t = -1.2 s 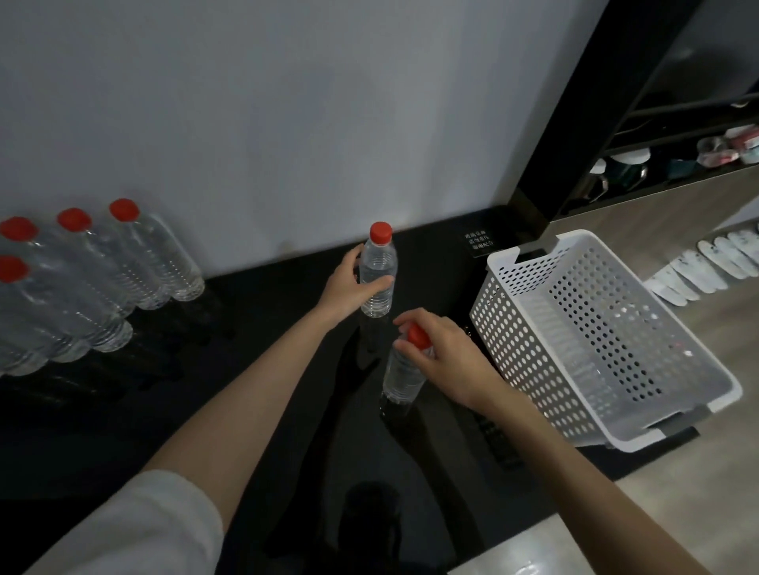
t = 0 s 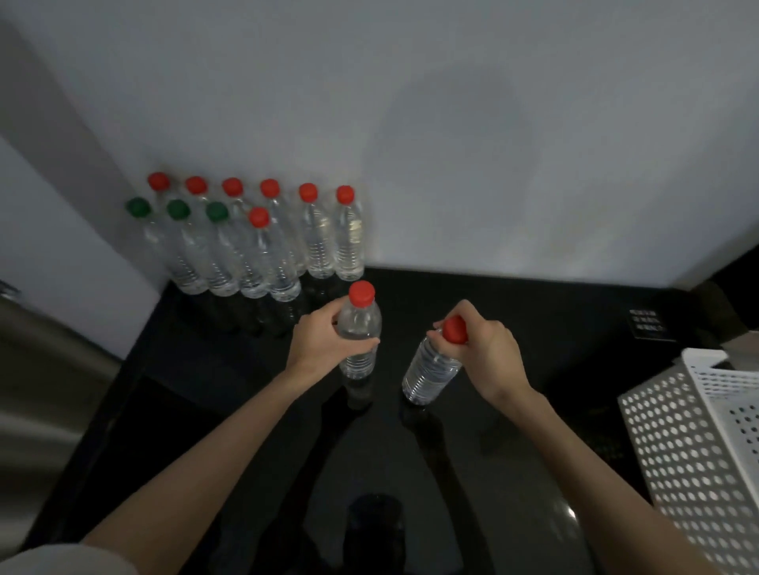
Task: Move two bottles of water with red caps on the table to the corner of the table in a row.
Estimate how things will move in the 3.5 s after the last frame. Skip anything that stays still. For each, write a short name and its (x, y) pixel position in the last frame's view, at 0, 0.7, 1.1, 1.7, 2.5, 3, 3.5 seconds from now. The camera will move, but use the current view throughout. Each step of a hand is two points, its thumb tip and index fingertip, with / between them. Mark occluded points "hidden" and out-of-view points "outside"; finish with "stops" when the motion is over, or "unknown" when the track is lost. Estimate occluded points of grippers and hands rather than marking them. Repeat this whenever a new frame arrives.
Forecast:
clear water bottle with red cap: (359, 333) (290, 320) (297, 324) (307, 323) (321, 270) (315, 259) (311, 257)
clear water bottle with red cap: (434, 363) (330, 326) (334, 327) (339, 301) (345, 256) (337, 251) (337, 253)
left hand: (377, 344)/(363, 306) (307, 333)/(296, 299) (301, 350)/(282, 324) (300, 333)/(307, 325) (309, 278)/(330, 287) (305, 274)/(322, 283) (299, 267)/(315, 276)
right hand: (428, 333)/(449, 327) (318, 306)/(340, 296) (326, 342)/(336, 305) (332, 313)/(342, 279) (333, 264)/(347, 233) (323, 253)/(345, 225) (325, 256)/(350, 230)

